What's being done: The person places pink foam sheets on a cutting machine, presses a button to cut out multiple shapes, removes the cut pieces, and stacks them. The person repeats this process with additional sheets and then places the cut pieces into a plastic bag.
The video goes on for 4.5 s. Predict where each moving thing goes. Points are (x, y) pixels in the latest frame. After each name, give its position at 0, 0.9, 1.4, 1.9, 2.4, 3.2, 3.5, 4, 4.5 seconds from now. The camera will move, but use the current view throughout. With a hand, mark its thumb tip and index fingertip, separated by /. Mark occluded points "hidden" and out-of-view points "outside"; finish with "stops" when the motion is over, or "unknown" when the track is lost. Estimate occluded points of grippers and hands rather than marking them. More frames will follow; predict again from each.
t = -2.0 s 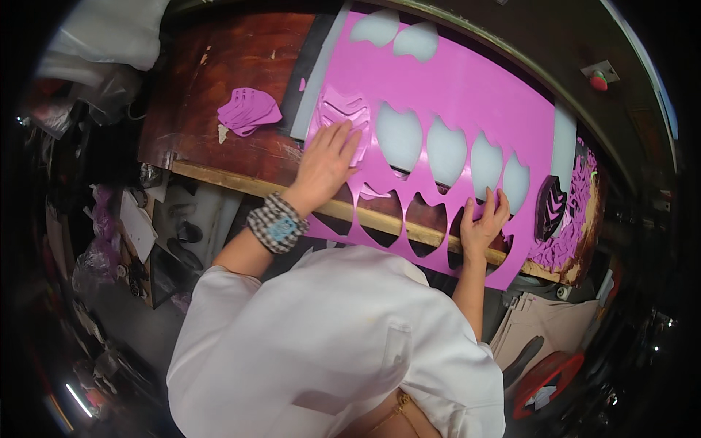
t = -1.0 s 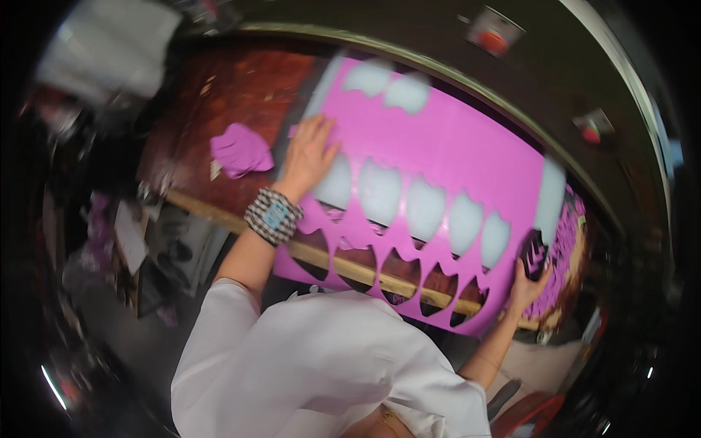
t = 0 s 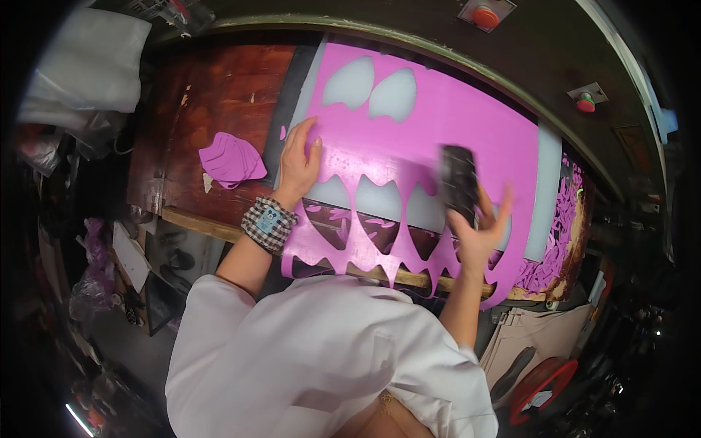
pink foam sheet: (411, 170) (411, 213) (404, 239) (420, 239) (423, 197) (425, 175) (425, 175) (425, 175) (420, 228)
metal cutting die: (459, 184) (362, 154) (362, 154) (362, 154) (362, 154) (456, 152) (448, 161) (446, 172) (444, 187)
pink slotted foam cutout: hidden hidden hidden hidden hidden (433, 159) (412, 180) (299, 170) (299, 187)
wooden sliding press table: (367, 164) (385, 181) (379, 212) (407, 215) (381, 172) (381, 172) (381, 172) (381, 172) (391, 209)
left hand: (318, 140)/(314, 117) (287, 186)/(281, 178) (293, 209)/(287, 207) (275, 218)/(277, 219) (257, 201)/(259, 191) (334, 162)/(331, 148) (410, 179)/(407, 179) (286, 179)/(265, 156) (295, 212)/(285, 195)
right hand: (454, 214)/(508, 188) (564, 201)/(587, 214) (550, 250)/(578, 274) (511, 283)/(511, 280) (491, 221)/(497, 220) (449, 174)/(484, 150) (447, 193)/(476, 166) (443, 199)/(481, 151) (580, 212)/(605, 237)

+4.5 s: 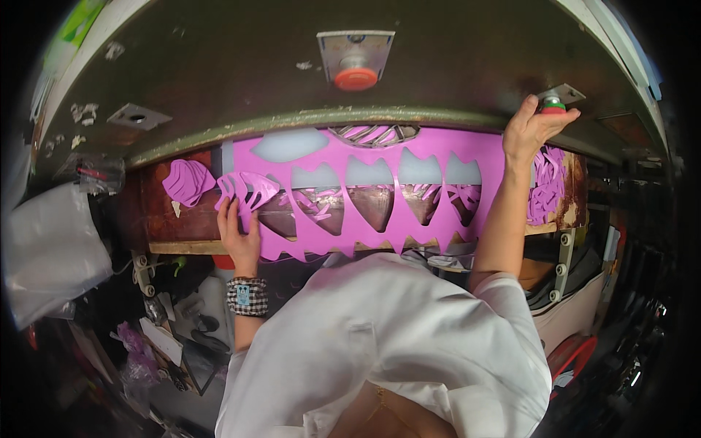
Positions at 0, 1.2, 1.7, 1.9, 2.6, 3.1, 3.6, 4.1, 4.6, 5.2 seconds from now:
pink foam sheet: (367, 186) (359, 158) (359, 158) (359, 158) (359, 158) (351, 173) (331, 148) (341, 123) (362, 170) (362, 170)
metal cutting die: (372, 134) (372, 134) (384, 125) (430, 111) (451, 132) (428, 112) (428, 112) (428, 112) (426, 132) (492, 162)
pink slotted foam cutout: (248, 189) (183, 181) hidden hidden hidden hidden hidden hidden hidden hidden
pink slotted foam cutout: hidden hidden (360, 129) (408, 109) (255, 159) (232, 175) (228, 123) (230, 119) (218, 187) (207, 198)
wooden sliding press table: (356, 192) (340, 175) (340, 175) (340, 175) (340, 175) (352, 182) (347, 152) (349, 116) (364, 154) (364, 154)
left hand: (252, 213)/(237, 199) (178, 210)/(172, 195) (197, 176)/(193, 158) (292, 137)/(293, 121) (230, 156)/(244, 164) (223, 193)/(223, 201) (219, 142)/(217, 151) (219, 136)/(217, 144) (202, 197)/(210, 204) (433, 167)/(431, 169)
right hand: (524, 95)/(573, 113) (420, 157)/(437, 125) (389, 148)/(410, 104) (424, 126)/(452, 103) (442, 158)/(474, 112) (463, 89)/(505, 79) (432, 37)/(488, 33) (463, 109)/(471, 115) (428, 160)/(441, 115) (488, 165)/(505, 151)

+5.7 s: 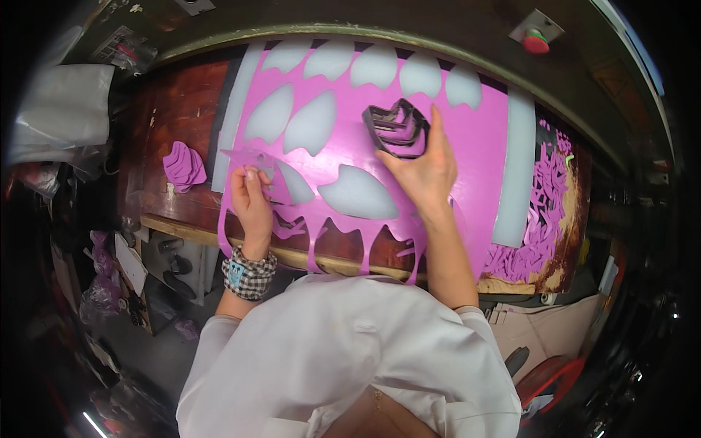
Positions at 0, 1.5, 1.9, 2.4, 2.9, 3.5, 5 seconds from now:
pink foam sheet: (367, 153) (360, 198) (343, 212) (369, 233) (369, 233) (369, 233) (368, 218)
metal cutting die: (396, 129) hidden (376, 209) (372, 226) (404, 231) (436, 235) (443, 174)
pink slotted foam cutout: (257, 170) (219, 188) (223, 221) (231, 250) (206, 247) hidden hidden
pink slotted foam cutout: hidden hidden hidden hidden (389, 263) (297, 247) (243, 201)
wooden sliding press table: (350, 159) (316, 191) (289, 201) (370, 244) (370, 244) (370, 244) (385, 219)
left hand: (251, 170)/(259, 170) (233, 191)/(231, 184) (238, 221)/(233, 213) (228, 237)/(239, 237) (395, 228)/(390, 225) (267, 219)/(279, 223) (225, 198)/(224, 199)
right hand: (385, 154)/(435, 109) (488, 244)/(500, 244) (486, 256)/(497, 254) (365, 237)/(404, 216) unknown

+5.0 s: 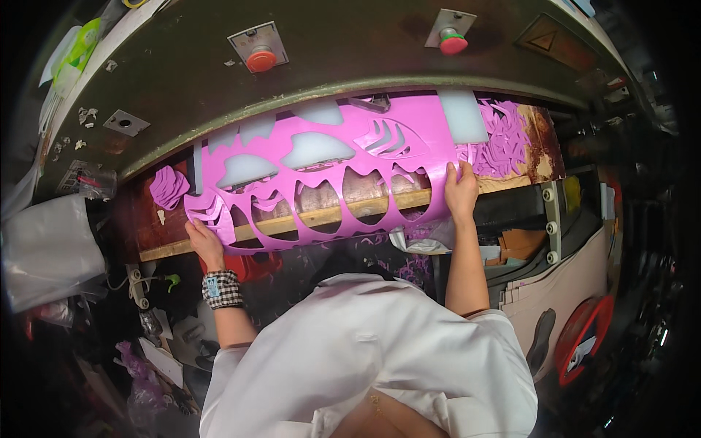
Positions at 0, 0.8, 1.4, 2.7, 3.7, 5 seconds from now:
pink foam sheet: (323, 170) (334, 196) (334, 196) (328, 196) (318, 152) (316, 51)
metal cutting die: (369, 103) (417, 147) (491, 217) (413, 127) (413, 127) (444, 36)
pink slotted foam cutout: (210, 214) (181, 261) hidden hidden hidden hidden
pink slotted foam cutout: hidden (268, 219) (433, 212) (217, 238) (199, 171) (382, 41)
wooden sliding press table: (340, 164) (348, 200) (348, 200) (340, 206) (358, 158) (325, 112)
left hand: (196, 222)/(197, 226) (246, 210)/(257, 214) (423, 198)/(426, 201) (201, 244)/(202, 247) (202, 173)/(196, 168) (380, 34)/(381, 39)
right hand: (447, 169)/(454, 166) (420, 165)/(439, 140) (512, 232)/(493, 212) (454, 97)/(486, 90) (414, 141)/(422, 138) (438, 61)/(473, 49)

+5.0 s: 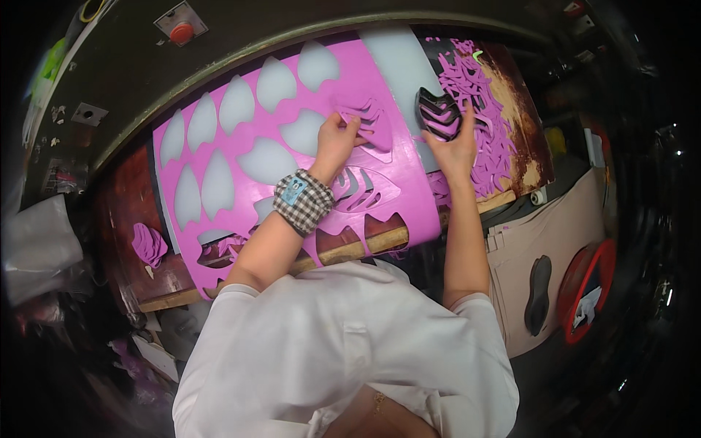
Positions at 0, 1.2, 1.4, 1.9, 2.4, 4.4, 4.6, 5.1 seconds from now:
pink foam sheet: (290, 159) (295, 158) (292, 160) (267, 154) stops
metal cutting die: (438, 114) (446, 127) stops
pink slotted foam cutout: (361, 120) (272, 99) (355, 180) (345, 187) (300, 226) (164, 219) (170, 226) (160, 241)
left hand: (358, 113)/(359, 116) (309, 110)/(288, 92) (381, 214)/(367, 169) (349, 208)/(356, 181) (306, 249)/(319, 237) (154, 209)/(149, 208) (151, 219)/(147, 220) (148, 235)/(147, 231)
right hand: (430, 130)/(469, 105) (418, 188)/(404, 171) (431, 184)/(394, 167) (426, 162)/(429, 143) (302, 209)/(291, 184) (166, 202)/(161, 192) (157, 206)/(153, 199) (153, 225)/(154, 222)

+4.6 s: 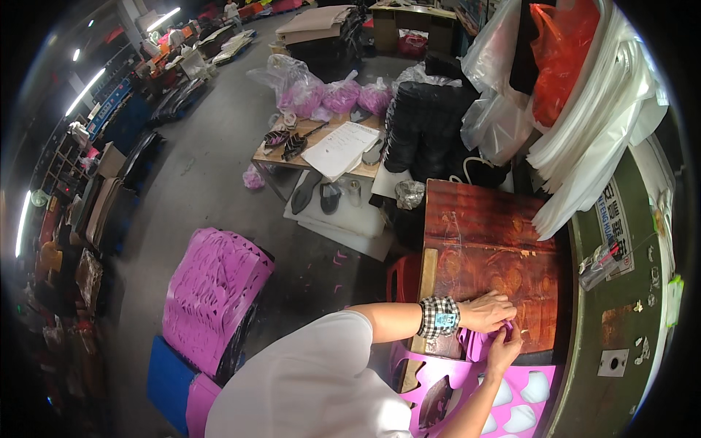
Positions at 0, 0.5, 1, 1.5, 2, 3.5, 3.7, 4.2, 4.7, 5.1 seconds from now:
pink foam sheet: (482, 400) (482, 400) (482, 400) (482, 400) (452, 434) (398, 389) (376, 353) (247, 240) (186, 296) (186, 296)
pink slotted foam cutout: (482, 339) (480, 327) (477, 325) (476, 329) (475, 325) hidden hidden hidden hidden hidden
left hand: (502, 323)/(505, 318) (494, 316)/(497, 313) (498, 309)/(501, 308) (489, 315)/(490, 313) (424, 354)/(438, 341) (292, 369)/(296, 366) (295, 344)/(292, 343) (180, 212)/(183, 201) (208, 368)/(217, 368) (201, 340)/(203, 338)
right hand: (505, 329)/(512, 323) (497, 326)/(497, 325) (490, 325)/(496, 321) (489, 329)/(494, 329) outside outside (465, 433)/(475, 427) (369, 267)/(395, 250) (205, 345)/(209, 338) (221, 328)/(225, 314)

